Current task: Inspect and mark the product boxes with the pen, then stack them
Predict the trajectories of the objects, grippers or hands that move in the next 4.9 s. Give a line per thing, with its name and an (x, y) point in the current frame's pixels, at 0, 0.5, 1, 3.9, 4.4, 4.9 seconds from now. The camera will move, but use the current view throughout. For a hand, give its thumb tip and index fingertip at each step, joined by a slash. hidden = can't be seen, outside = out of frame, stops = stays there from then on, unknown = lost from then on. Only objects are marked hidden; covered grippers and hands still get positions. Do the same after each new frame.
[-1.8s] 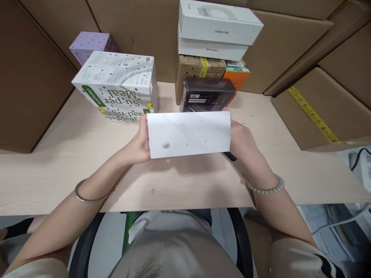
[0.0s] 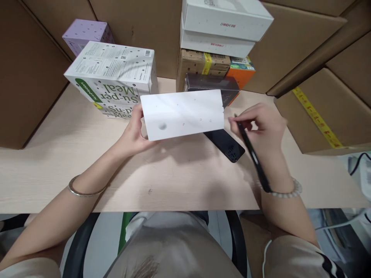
white chocolate Super Meal box: (183, 115) (184, 120) (185, 125) hidden (186, 125) (180, 121)
black pen: (253, 154) (196, 160) stops
black smartphone: (225, 144) (225, 144) (225, 144) (241, 143) (244, 123) (217, 144)
right hand: (229, 118)/(233, 126) (198, 134)/(192, 133) (206, 158)/(222, 110) (222, 165)/(255, 129) (233, 137)/(247, 119) (211, 150)/(219, 136)

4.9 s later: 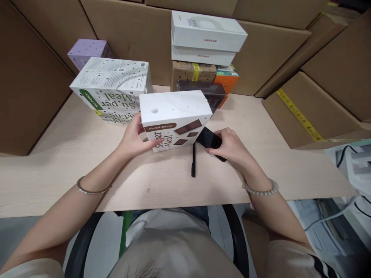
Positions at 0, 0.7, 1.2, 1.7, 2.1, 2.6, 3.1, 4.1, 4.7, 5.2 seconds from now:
white chocolate Super Meal box: (175, 124) (236, 99) (243, 101) (249, 101) (244, 102) (233, 95) stops
white avocado Super Meal box: (112, 83) (112, 83) (112, 83) (112, 83) (112, 83) (112, 83) (120, 85) (181, 128) (182, 124) (188, 131)
left hand: (163, 141)/(154, 119) (160, 134)/(157, 110) (154, 128)/(151, 115) (155, 129)/(153, 117) (153, 129)/(155, 122) (94, 98)/(70, 86) (95, 103)/(89, 93) (152, 132)/(154, 115) (151, 143)/(138, 98) (157, 167)/(144, 114)
right hand: (205, 149)/(212, 136) (235, 119)/(227, 102) unknown

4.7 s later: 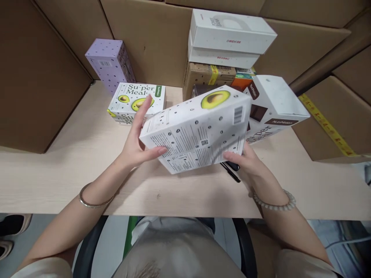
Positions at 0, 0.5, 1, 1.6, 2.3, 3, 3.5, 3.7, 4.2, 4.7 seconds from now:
white avocado Super Meal box: (198, 131) (207, 141) (210, 146) (207, 143) (204, 132) (179, 139) (173, 133) (178, 128) (177, 126) (189, 131)
black pen: (231, 172) (231, 172) (231, 172) (231, 172) (231, 172) (231, 172) (219, 159) (226, 163) (264, 147) (298, 152)
left hand: (168, 152)/(154, 102) (170, 176)/(162, 122) (176, 169)/(165, 115) (178, 157)/(169, 135) (158, 118)/(174, 120) (157, 120)/(172, 125) (154, 122)/(170, 125) (149, 111)/(162, 110) (166, 161)/(130, 119) (173, 157)/(154, 125)

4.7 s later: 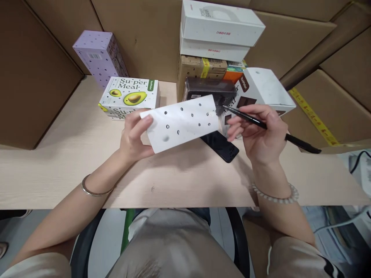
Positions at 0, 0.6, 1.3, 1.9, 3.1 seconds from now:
black pen: (270, 128) (235, 148) (215, 141) (220, 177) (169, 165)
left hand: (167, 150)/(145, 117) (175, 147)/(161, 128) (175, 148)/(162, 126) (176, 147)/(153, 116) (179, 149)/(186, 140)
right hand: (268, 107)/(242, 112) (166, 146)/(180, 147) (166, 145)/(178, 153) (200, 149)/(203, 155) (212, 148)/(225, 145)

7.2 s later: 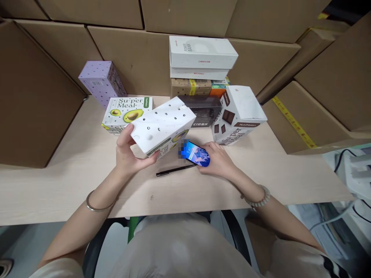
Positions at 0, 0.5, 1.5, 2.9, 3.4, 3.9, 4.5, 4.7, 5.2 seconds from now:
white avocado Super Meal box: (163, 128) (169, 138) (188, 139) (296, 53) (259, 72) stops
white avocado Super Meal box: (128, 113) (128, 113) (128, 113) (128, 113) (128, 115) (130, 117) (142, 120) (148, 122) (152, 139)
left hand: (160, 156)/(131, 128) (159, 174)/(128, 139) (139, 139)/(151, 121) (155, 141)/(155, 133) (123, 122)/(99, 118) (118, 122)/(113, 125) (121, 124)/(110, 118) (128, 128)/(118, 119) (128, 126)/(144, 123)
right hand: (199, 166)/(198, 149) (196, 159)/(199, 131) (201, 165)/(212, 150) (244, 106)/(292, 90) (180, 148)/(178, 143) (149, 120)/(149, 126) (157, 141)/(161, 137) (163, 141)/(164, 137) (199, 168)/(194, 142)

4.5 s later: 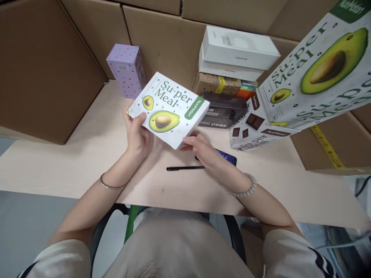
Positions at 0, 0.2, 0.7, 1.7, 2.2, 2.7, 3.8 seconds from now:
white avocado Super Meal box: (168, 110) (175, 114) (176, 131) (181, 144) (175, 136) (182, 138) (203, 127)
black pen: (186, 168) (186, 168) (186, 168) (203, 161) (212, 157) (240, 158) (249, 157)
black smartphone: (223, 158) (223, 158) (211, 156) (229, 166) stops
left hand: (145, 112)/(134, 103) (152, 116)/(142, 106) (152, 115)/(167, 114) (163, 121)/(166, 120) (151, 115)/(164, 114) (159, 155)/(138, 111) (178, 157)/(176, 125)
right hand: (179, 134)/(180, 131) (185, 135)/(183, 132) (212, 168)/(210, 141) (199, 170)/(202, 168) (213, 158)/(210, 160) (215, 148)/(214, 149) (217, 148)/(219, 132)

